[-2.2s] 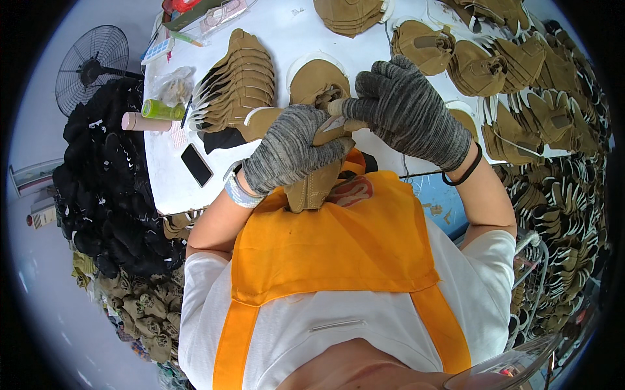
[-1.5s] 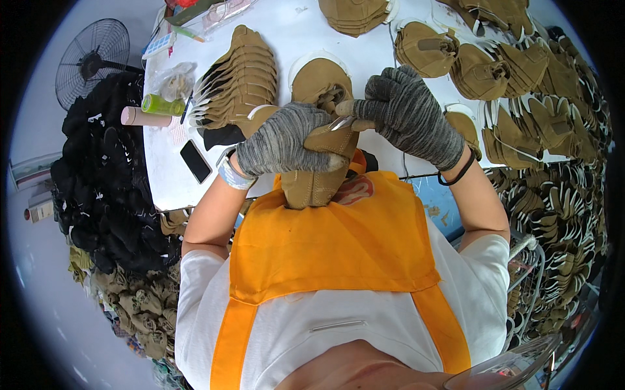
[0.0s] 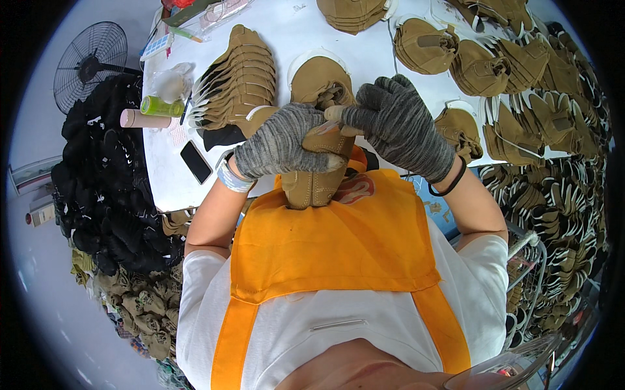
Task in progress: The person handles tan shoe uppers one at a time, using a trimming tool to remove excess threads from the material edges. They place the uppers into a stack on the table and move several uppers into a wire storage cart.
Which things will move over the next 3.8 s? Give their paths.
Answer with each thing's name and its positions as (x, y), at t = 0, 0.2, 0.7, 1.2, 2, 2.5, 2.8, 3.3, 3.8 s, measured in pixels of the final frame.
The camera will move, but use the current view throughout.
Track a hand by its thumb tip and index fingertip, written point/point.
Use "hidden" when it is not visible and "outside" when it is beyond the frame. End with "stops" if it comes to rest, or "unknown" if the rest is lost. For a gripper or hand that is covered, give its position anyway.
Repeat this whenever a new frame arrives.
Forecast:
pink-handled thread snips: (334, 127) (337, 128) (338, 130) (352, 109) (342, 121) (336, 128) (359, 104) (348, 134) (349, 129)
left hand: (335, 165)/(332, 128) (336, 168)/(334, 130) (338, 166)/(331, 129) (336, 164)/(332, 126) (338, 172)/(338, 131) (338, 169)/(335, 131) (335, 171)/(327, 134) (339, 176)/(340, 131) (334, 178)/(335, 130)
right hand: (358, 127)/(335, 109) (357, 124)/(338, 108) (362, 131)/(337, 110) (369, 118)/(348, 96) (365, 131)/(339, 111) (356, 126)/(339, 110) (372, 111)/(360, 89) (374, 124)/(350, 117) (367, 124)/(352, 103)

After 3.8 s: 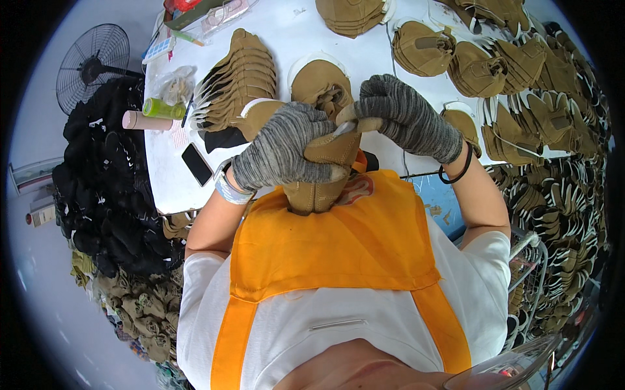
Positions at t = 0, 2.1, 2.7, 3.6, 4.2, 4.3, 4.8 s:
tan suede shoe upper: (324, 161) (319, 89) (320, 83) (312, 83) (321, 93) stops
pink-handled thread snips: (347, 127) hidden hidden (389, 118) stops
left hand: (333, 177)/(333, 130) (292, 87)/(292, 90) (291, 86)/(291, 93) (319, 95)/(305, 80) (302, 189)/(303, 187) (286, 181)/(286, 179) (285, 166)/(282, 163)
right hand: (364, 123)/(349, 103) (352, 83)/(345, 88) (341, 58)/(338, 71) (319, 70)/(324, 75) (355, 132)/(357, 115) stops

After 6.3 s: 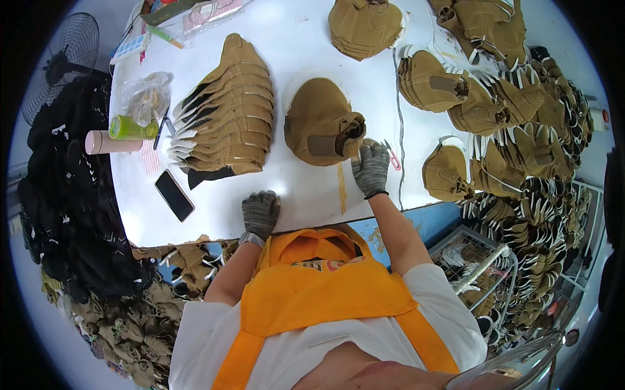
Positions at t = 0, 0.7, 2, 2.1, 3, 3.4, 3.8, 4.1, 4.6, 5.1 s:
tan suede shoe upper: (434, 81) (436, 81) outside (318, 35) (275, 44) (271, 54) (317, 70) (324, 72) (301, 54) (344, 74)
left hand: (277, 203)/(272, 199) (277, 202)/(273, 198) (285, 123)/(306, 99) (260, 71)/(330, 48) (223, 110)/(253, 57) (192, 104)/(254, 46) (223, 103)/(275, 60) (239, 103)/(292, 62) (232, 99)/(300, 54) (285, 97)/(373, 68)
right hand: (356, 156)/(362, 145) (402, 79)/(413, 68) (452, 7)/outside (450, 58)/(446, 41) (457, 117)/(422, 118) (446, 118)/(423, 140) (485, 125)/(437, 154) (485, 132)/(436, 152) (454, 121)/(420, 89) (448, 112)/(406, 70)

